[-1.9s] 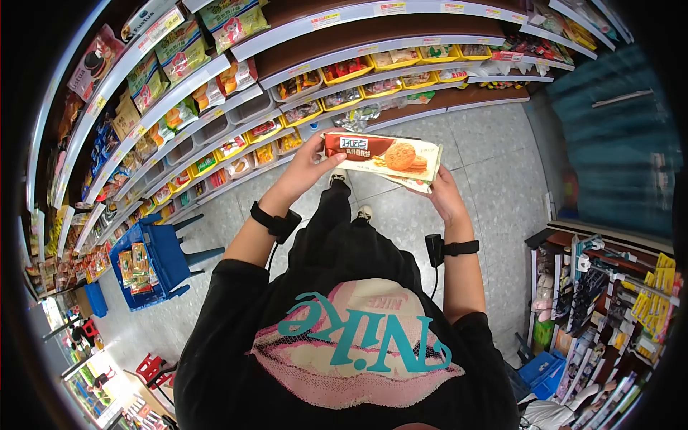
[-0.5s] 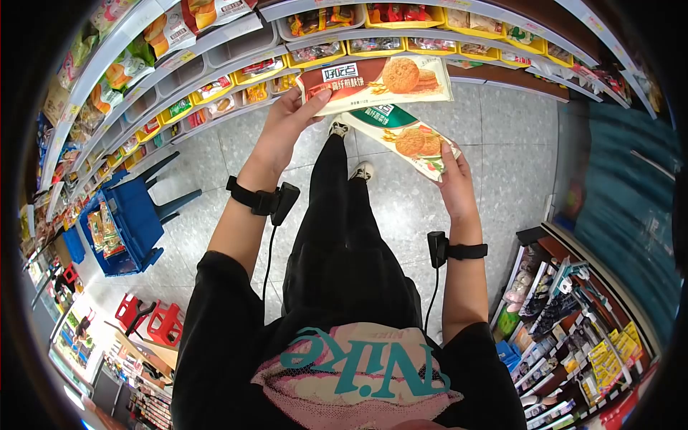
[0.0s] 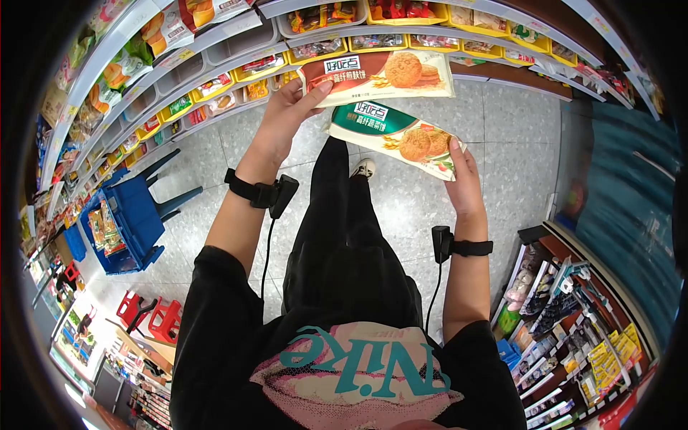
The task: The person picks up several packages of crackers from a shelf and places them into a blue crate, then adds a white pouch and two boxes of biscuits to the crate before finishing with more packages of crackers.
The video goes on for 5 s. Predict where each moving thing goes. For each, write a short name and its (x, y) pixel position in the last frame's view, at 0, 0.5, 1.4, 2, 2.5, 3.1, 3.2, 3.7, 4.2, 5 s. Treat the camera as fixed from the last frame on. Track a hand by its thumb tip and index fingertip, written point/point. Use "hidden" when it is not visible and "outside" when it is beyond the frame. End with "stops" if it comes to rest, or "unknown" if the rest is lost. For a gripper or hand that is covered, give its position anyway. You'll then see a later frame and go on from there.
red and cream biscuit pack: (376, 76) (380, 76) (375, 26) outside outside outside outside outside stops
green and cream biscuit pack: (394, 139) (395, 142) (404, 138) (425, 124) (443, 117) (444, 101) (452, 94) (477, 95) (491, 88) hidden
left hand: (327, 86)/(328, 82) (327, 82)/(328, 78) (319, 40)/(316, 31) outside outside outside outside (454, 93)/(489, 46) (460, 84)/(487, 56) outside
right hand: (455, 140)/(438, 136) (457, 141)/(440, 136) (467, 141)/(450, 132) (492, 139)/(473, 128) (505, 136)/(486, 127) (509, 123)/(490, 112) (515, 118)/(496, 108) (528, 107)/(506, 98) (524, 132)/(495, 120) (504, 142)/(486, 133)

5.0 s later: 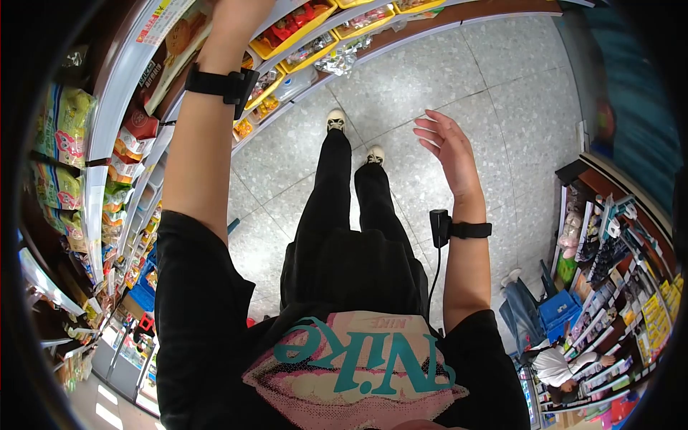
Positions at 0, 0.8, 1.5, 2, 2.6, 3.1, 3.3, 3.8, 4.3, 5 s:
left hand: outside (271, 6)/outside (286, 40)/(247, 2) (279, 203)/(276, 186) (236, 233)/(236, 222) (240, 274)/(240, 265) (239, 292)/(240, 283) (213, 291)/(213, 285) (199, 310)/(201, 307) (188, 311)/(189, 307)
right hand: (448, 120)/(429, 114) (462, 128)/(442, 119) (473, 174)/(455, 161) (439, 226)/(425, 204) (311, 335)/(315, 314) (303, 362)/(305, 350) (297, 358)/(299, 348) (247, 348)/(248, 342) (219, 347)/(221, 342) (209, 344)/(211, 339)

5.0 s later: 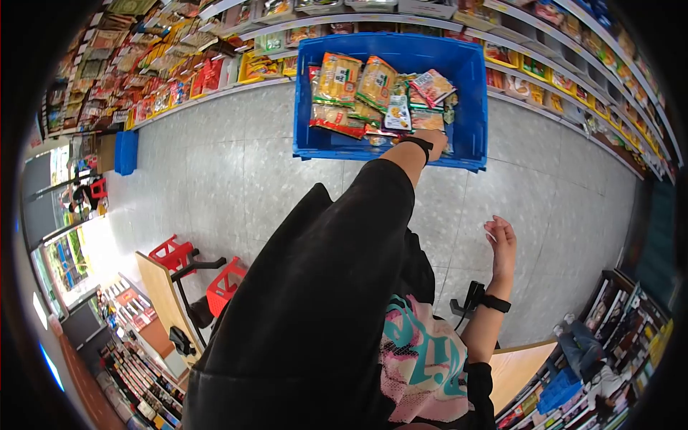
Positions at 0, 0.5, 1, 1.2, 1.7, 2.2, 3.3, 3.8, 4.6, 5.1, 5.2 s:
orange rice cracker bag: (338, 80) (338, 80) (338, 80) (338, 80) (338, 80) (338, 78) (342, 71) (342, 76) (409, 89) (427, 98) (426, 99)
orange rice cracker bag: (376, 84) (376, 84) (376, 84) (376, 84) (376, 84) (376, 84) (391, 103) (412, 109) (406, 119) (422, 120) (422, 121)
left hand: (434, 148)/(439, 147) (358, 112)/(363, 108) (359, 97)/(358, 87) (361, 96)/(360, 84) (364, 96)/(361, 82) (368, 94)/(359, 82) (364, 92)/(356, 89) (343, 86)/(331, 86) (399, 106)/(389, 101) (369, 108)/(349, 96) (370, 109)/(350, 97)
right hand: (500, 221)/(494, 217) (444, 121)/(438, 123) (424, 111)/(418, 112) (425, 111)/(419, 111) (432, 102)/(429, 107) (433, 101)/(431, 109) (402, 102)/(398, 109) (417, 109)/(416, 113) (414, 100)/(409, 106) (424, 110)/(425, 113) (424, 112)/(425, 115)

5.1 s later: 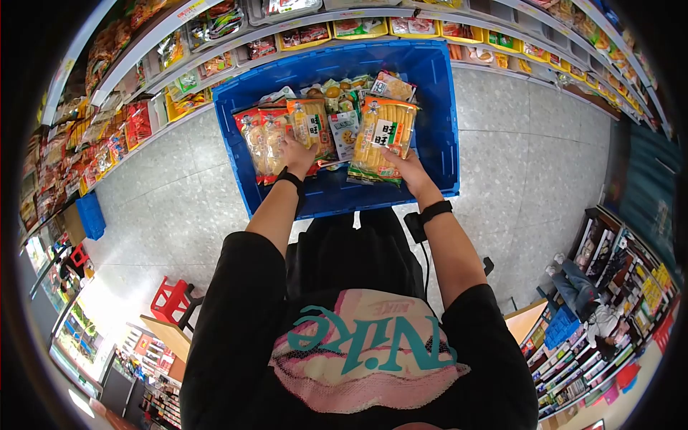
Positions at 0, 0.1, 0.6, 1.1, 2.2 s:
orange rice cracker bag: (384, 134) (384, 137) (383, 139) (380, 142) (517, 167)
orange rice cracker bag: (381, 147) (381, 149) (381, 150) (390, 141) (504, 158)
orange rice cracker bag: (310, 128) (311, 127) (314, 128) (339, 155) (501, 175)
left hand: (317, 144)/(290, 133) (318, 143)/(292, 133) (312, 143)/(301, 135) (326, 175)/(327, 155) (487, 201)/(482, 172)
right hand: (383, 150)/(383, 146) (383, 152)/(384, 148) (383, 154)/(385, 149) (374, 160)/(380, 144) (509, 185)/(503, 165)

